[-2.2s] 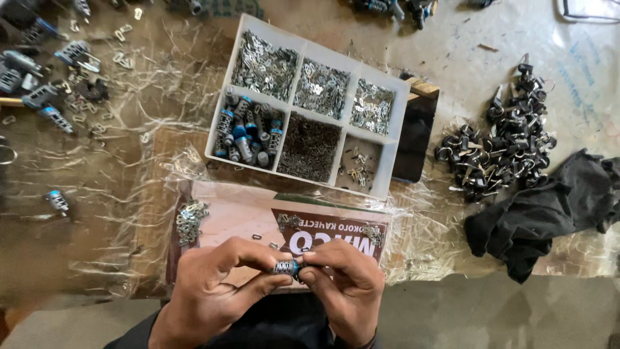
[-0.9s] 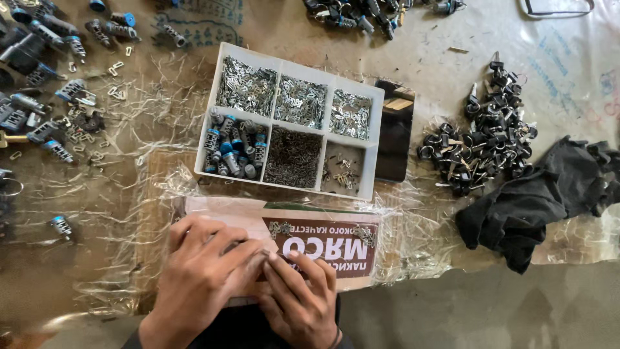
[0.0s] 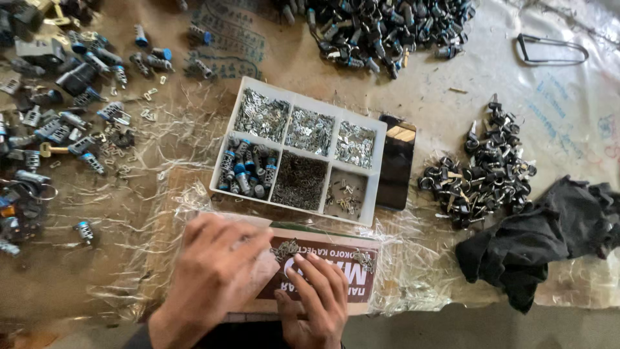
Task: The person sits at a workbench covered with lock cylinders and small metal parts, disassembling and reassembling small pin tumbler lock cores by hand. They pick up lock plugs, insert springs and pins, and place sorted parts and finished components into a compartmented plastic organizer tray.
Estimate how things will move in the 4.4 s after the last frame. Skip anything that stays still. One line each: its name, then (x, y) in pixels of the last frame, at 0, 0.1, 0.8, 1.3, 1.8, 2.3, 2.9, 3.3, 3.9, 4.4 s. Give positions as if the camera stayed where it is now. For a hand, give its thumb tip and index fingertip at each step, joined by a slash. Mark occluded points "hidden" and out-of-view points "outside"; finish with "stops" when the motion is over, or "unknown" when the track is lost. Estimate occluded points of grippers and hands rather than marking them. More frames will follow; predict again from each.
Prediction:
grey lock plug with blue cap: hidden hidden hidden (323, 229) (322, 229) (299, 180) (305, 188) (309, 192) (302, 195) (290, 183)
left hand: (265, 259)/(269, 231) (244, 220)/(254, 200) (267, 175)/(265, 162) (313, 246)/(309, 220) (320, 237)/(318, 203) (296, 200)/(291, 166) (305, 202)/(294, 172) (306, 208)/(298, 174) (302, 209)/(296, 177) (289, 197)/(282, 166)
right hand: (280, 289)/(292, 269) (289, 286)/(300, 270) (301, 244)/(319, 227) (326, 247)/(325, 229) (332, 233)/(324, 220) (313, 174)/(315, 167) (317, 187)/(314, 189) (325, 189)/(319, 191) (310, 201)/(313, 198) (297, 181)/(300, 175)

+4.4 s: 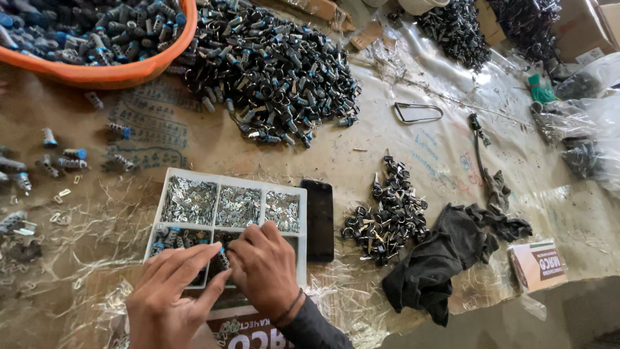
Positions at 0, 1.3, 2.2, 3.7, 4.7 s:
grey lock plug with blue cap: (222, 259) (229, 265) (228, 256) (234, 262) (234, 263)
left hand: (222, 272)/(212, 245) (231, 280)/(219, 252) (226, 272)/(218, 243) (235, 278)/(223, 249) (236, 279)/(228, 249)
right hand: (229, 254)/(231, 248) (244, 261)/(243, 264) (245, 250)/(248, 242) (246, 257)/(249, 261) (245, 266)/(245, 259)

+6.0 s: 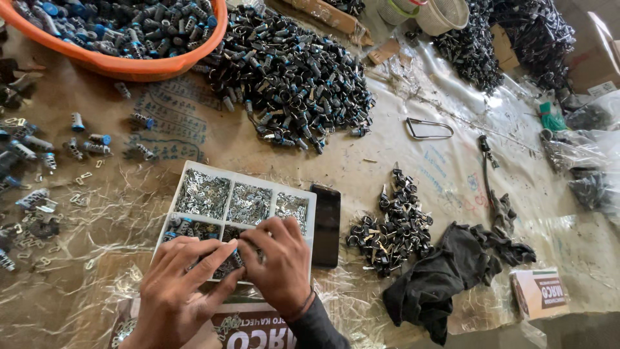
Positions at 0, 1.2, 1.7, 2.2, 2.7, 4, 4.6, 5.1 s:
grey lock plug with blue cap: (236, 258) (235, 258) (238, 260) (242, 261) (236, 255) (236, 259) (236, 269) (220, 278)
left hand: (234, 272)/(227, 245) (236, 271)/(229, 245) (231, 270)/(232, 243) (241, 275)/(230, 251) (236, 268)/(223, 247) (237, 271)/(227, 247) (236, 281)/(224, 259) (222, 292)/(209, 260)
right hand: (241, 244)/(243, 238) (247, 256)/(246, 248) (240, 254)/(241, 245) (253, 261)/(259, 249) (253, 238)/(256, 235) (248, 262)/(252, 256) (245, 269)/(242, 247) (392, 189)/(407, 183)

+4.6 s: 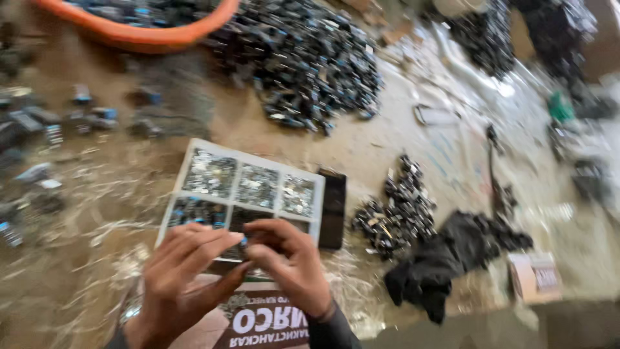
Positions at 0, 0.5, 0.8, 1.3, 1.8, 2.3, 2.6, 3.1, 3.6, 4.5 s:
grey lock plug with blue cap: (243, 248) (226, 257) (222, 248) (238, 261) (243, 267) (276, 343) outside outside outside outside
black-headed keys on a ring: hidden hidden (403, 154) (394, 262) (352, 291) (346, 285) stops
left hand: (242, 260)/(231, 238) (229, 271)/(216, 239) (224, 262)/(213, 229) (241, 273)/(228, 242) (248, 281)/(236, 249) outside/(267, 329) outside outside/(70, 346) outside/(112, 336) outside/(130, 336)
right hand: (251, 249)/(248, 227) (398, 174)/(413, 168) (401, 155)/(407, 151) (403, 259)/(405, 258) (345, 278)/(354, 277) (351, 331)/(364, 316) outside/(250, 348) outside/(160, 292) outside/(163, 295) (166, 347)/(172, 295)

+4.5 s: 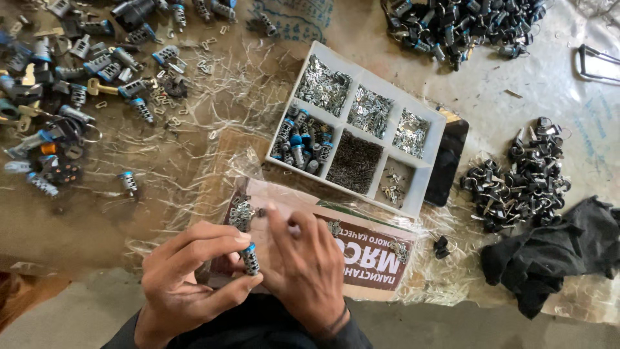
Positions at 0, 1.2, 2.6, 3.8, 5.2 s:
grey lock plug with blue cap: (250, 259) (324, 303) (340, 306) (343, 311) (313, 287)
left hand: (254, 269)/(241, 237) (318, 317)/(324, 282) (332, 319)/(344, 284) (333, 328)/(347, 291) (313, 302)/(310, 265)
right hand: (261, 257)/(273, 210) (344, 314)/(351, 311) (335, 286)/(373, 266) (342, 310)/(358, 308) (331, 278)/(347, 261)

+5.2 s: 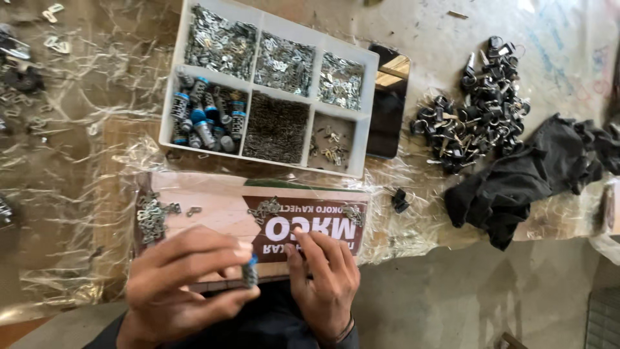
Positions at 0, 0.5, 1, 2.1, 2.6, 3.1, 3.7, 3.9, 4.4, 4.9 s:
grey lock plug with blue cap: (250, 271) (251, 270) (284, 285) (254, 279) (272, 296) (280, 299) (281, 298) (284, 297) (286, 295) (253, 286)
left hand: (255, 287)/(240, 250) (254, 283)/(242, 248) (278, 304)/(280, 267) (255, 292)/(242, 259) (271, 311)/(266, 275) (273, 312)/(277, 280) (275, 314)/(279, 278) (278, 313)/(283, 278) (279, 311)/(285, 276) (252, 298)/(242, 266)
right hand: (285, 253)/(298, 233) (283, 272)/(302, 246) (301, 284)/(311, 282) (249, 292)/(250, 269) (235, 282)/(232, 275) (303, 293)/(297, 289) (297, 298)/(306, 295) (302, 301)/(319, 304) (294, 292)/(301, 291) (264, 255)/(275, 229)

